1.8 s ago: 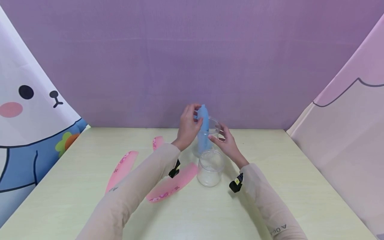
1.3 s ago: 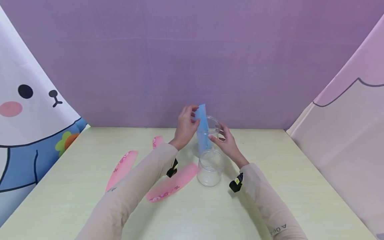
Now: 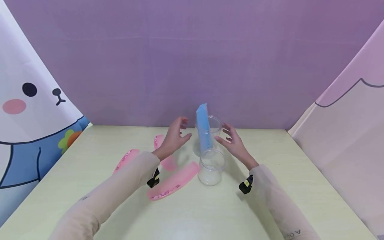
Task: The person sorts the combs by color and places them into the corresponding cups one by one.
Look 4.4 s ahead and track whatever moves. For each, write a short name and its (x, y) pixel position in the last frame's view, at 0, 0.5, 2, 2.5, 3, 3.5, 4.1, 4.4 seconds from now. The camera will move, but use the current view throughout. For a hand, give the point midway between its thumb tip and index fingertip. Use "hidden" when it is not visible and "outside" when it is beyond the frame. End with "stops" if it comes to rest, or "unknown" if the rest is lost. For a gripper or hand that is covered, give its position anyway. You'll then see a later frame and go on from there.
pink floral comb: (175, 183) (175, 183) (174, 185) (174, 184) (174, 182) (173, 174) (179, 155) (180, 146)
left hand: (188, 127) (185, 149) (189, 172) (189, 169) (184, 162) (182, 156) (182, 137) (181, 127)
right hand: (220, 130) (223, 140) (216, 162) stops

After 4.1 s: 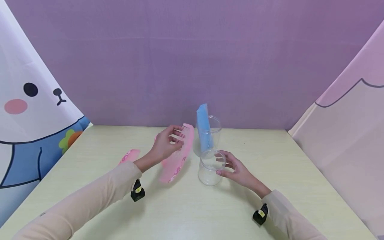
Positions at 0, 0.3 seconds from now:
pink floral comb: (179, 155) (181, 146)
left hand: (182, 137) (181, 127)

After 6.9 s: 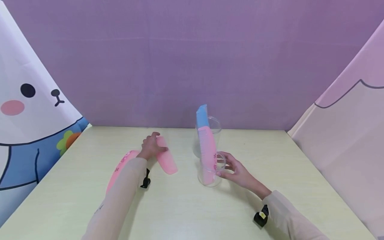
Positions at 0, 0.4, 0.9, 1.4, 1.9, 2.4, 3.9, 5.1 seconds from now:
pink floral comb: (165, 155) (165, 156) (164, 156) (164, 154) (165, 151) (165, 143) (186, 130) (209, 148)
left hand: (161, 141) (161, 140) (160, 141) (159, 137) (159, 131) (158, 123) (176, 111) (206, 130)

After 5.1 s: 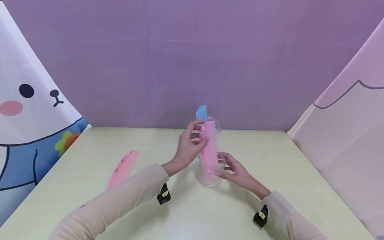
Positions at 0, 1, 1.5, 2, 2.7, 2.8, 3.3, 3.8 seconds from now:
pink floral comb: (209, 148) (209, 156) stops
pink floral comb: (122, 171) (122, 171) (122, 171) (122, 171) (122, 171) (122, 171) (122, 171) (118, 179)
left hand: (205, 131) (206, 138) (205, 139) (198, 138) (170, 146) (166, 148) (144, 151) (131, 154)

